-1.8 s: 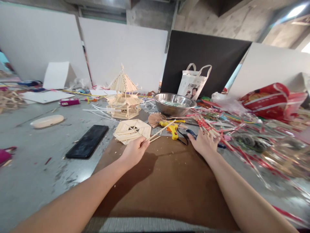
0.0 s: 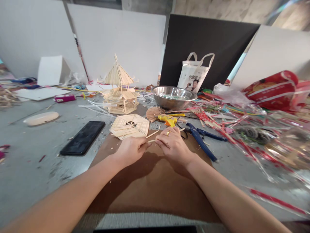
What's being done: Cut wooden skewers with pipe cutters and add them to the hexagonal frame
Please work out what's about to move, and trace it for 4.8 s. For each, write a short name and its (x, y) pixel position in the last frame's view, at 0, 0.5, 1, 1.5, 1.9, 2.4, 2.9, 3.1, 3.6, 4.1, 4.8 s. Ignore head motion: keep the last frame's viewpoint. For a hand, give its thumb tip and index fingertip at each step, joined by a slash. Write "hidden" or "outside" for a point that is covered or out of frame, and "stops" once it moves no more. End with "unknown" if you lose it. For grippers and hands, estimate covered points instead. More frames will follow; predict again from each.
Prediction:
wooden skewer: (152, 141) (152, 143) (153, 144) (153, 145) (152, 147) (146, 139) (150, 139) (149, 139) (149, 139) (149, 139) (146, 135)
left hand: (150, 144)/(143, 151) (151, 146)/(143, 153) (151, 147)/(144, 154) (151, 148)/(143, 154) (151, 149)/(143, 155) (147, 141)/(141, 148) (148, 140)/(149, 145) (149, 143)/(148, 148) (148, 144)/(148, 146) (149, 143)/(150, 144) (148, 139)/(146, 146)
right hand: (156, 141)/(158, 143) (157, 142)/(158, 146) (157, 143)/(159, 147) (157, 144)/(158, 148) (156, 146)/(158, 150) (159, 137)/(160, 140) (159, 139)/(153, 137) (158, 140)/(153, 138) (158, 138)/(156, 136) (160, 139)/(158, 138) (161, 135)/(160, 134)

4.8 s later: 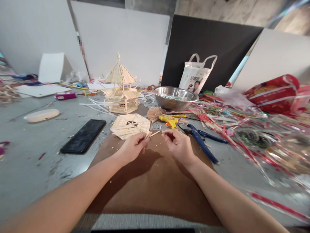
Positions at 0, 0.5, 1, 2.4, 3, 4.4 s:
blue pipe cutters: (196, 133) (196, 133) (197, 133) (174, 126) (158, 136) (166, 128)
left hand: (150, 139)/(147, 146) (150, 140)/(151, 141) (148, 138)/(150, 138) (150, 140)/(153, 141) (145, 138)/(149, 135) (144, 138)/(141, 142)
right hand: (163, 135)/(161, 135) (175, 132)/(173, 132) (198, 139)/(202, 138) (168, 139)/(165, 130) (165, 147)/(161, 131) (171, 138)/(170, 128)

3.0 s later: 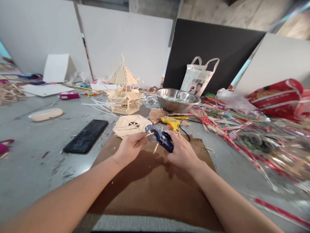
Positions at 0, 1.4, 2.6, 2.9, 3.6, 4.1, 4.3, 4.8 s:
blue pipe cutters: (162, 138) (169, 130) (167, 134) (166, 135) (165, 135) (165, 135) (170, 130) (168, 133)
wooden skewer: (149, 135) (146, 138) (136, 128) (134, 129) (131, 131) stops
short wooden skewer piece: (156, 148) (156, 148) (156, 148) (156, 148) (159, 148) (157, 148) (152, 148) (153, 141)
left hand: (147, 139)/(152, 136) (146, 140)/(143, 143) (136, 131)/(138, 130) (131, 130)/(133, 129) (155, 154)/(153, 154) (144, 154)/(150, 152) (145, 153)/(156, 149) (151, 142)/(155, 137)
right hand: (168, 149)/(164, 133) (173, 140)/(172, 130) (171, 144)/(170, 131) stops

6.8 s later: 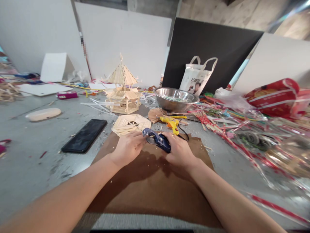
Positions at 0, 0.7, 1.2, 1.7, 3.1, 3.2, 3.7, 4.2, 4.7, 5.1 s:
blue pipe cutters: (159, 140) (159, 140) (160, 138) (159, 138) (192, 126) (194, 126) (200, 123) (204, 123) (210, 123) (202, 125)
short wooden skewer piece: (146, 137) hidden hidden hidden (166, 157) (167, 161) (165, 161) (166, 166) (162, 156) (162, 156)
left hand: (144, 140)/(147, 142) (146, 140)/(150, 142) (143, 139)/(149, 139) (145, 139)/(148, 140) (163, 159)/(164, 161) (162, 162)/(162, 164) (162, 162)/(166, 163) (164, 166)/(162, 169) (160, 157)/(161, 159) (167, 162)/(165, 159)
right hand: (165, 151)/(160, 136) (165, 149)/(162, 142) (166, 149)/(161, 136) (165, 147)/(162, 136) (183, 127)/(180, 129) (184, 127)/(180, 130) (189, 125)/(186, 121) (195, 123)/(191, 120) (199, 121)/(196, 119) (191, 125)/(186, 123)

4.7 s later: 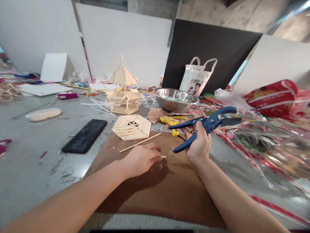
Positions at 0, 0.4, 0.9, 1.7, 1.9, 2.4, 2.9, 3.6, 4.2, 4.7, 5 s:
blue pipe cutters: (210, 124) (201, 126) (203, 124) (198, 125) (197, 126) (212, 123) (170, 132) (162, 140) stops
short wooden skewer piece: (162, 157) (162, 157) (160, 160) (159, 159) (161, 161) (149, 145) (149, 136) (149, 140) stops
left hand: (160, 157)/(161, 159) (167, 163)/(165, 160) (157, 160)/(154, 161) (160, 162)/(169, 158) (165, 165)/(169, 167) (149, 145)/(147, 149) (150, 139)/(151, 142) (148, 143)/(151, 146) (149, 143)/(148, 151) stops
right hand: (199, 122)/(196, 119) (191, 125)/(186, 123) (193, 124)/(189, 123) (192, 124)/(185, 122) (191, 125)/(183, 123) (202, 121)/(197, 119) (170, 141)/(169, 124) (166, 148)/(162, 135) (167, 148)/(162, 135) (166, 149)/(162, 138) (166, 148)/(163, 139)

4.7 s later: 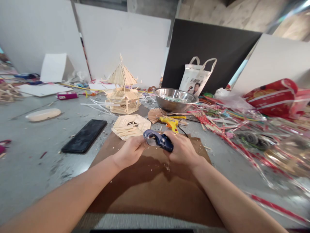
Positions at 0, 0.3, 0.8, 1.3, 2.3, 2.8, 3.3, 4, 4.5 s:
blue pipe cutters: (161, 140) (161, 140) (169, 131) (157, 150) (157, 149) (157, 149) (157, 149) (178, 129) (175, 131)
short wooden skewer piece: (148, 140) (147, 140) (144, 136) (129, 125) (131, 131) hidden hidden hidden hidden
pair of short wooden sticks: hidden hidden hidden hidden hidden hidden hidden (157, 135) (161, 146)
left hand: (151, 143)/(150, 149) (151, 141)/(148, 151) (149, 136)/(148, 141) (131, 122)/(130, 121) (127, 133)/(123, 136) (127, 133)/(125, 136) (129, 132)/(127, 135) (154, 143)/(157, 141) (158, 156)/(159, 156)
right hand: (166, 149)/(162, 137) (165, 148)/(163, 139) (172, 139)/(171, 129) (161, 155)/(160, 147) (159, 155)/(158, 146) (159, 155)/(159, 147) (159, 155)/(160, 147) (168, 137)/(168, 134) (167, 139)/(166, 135)

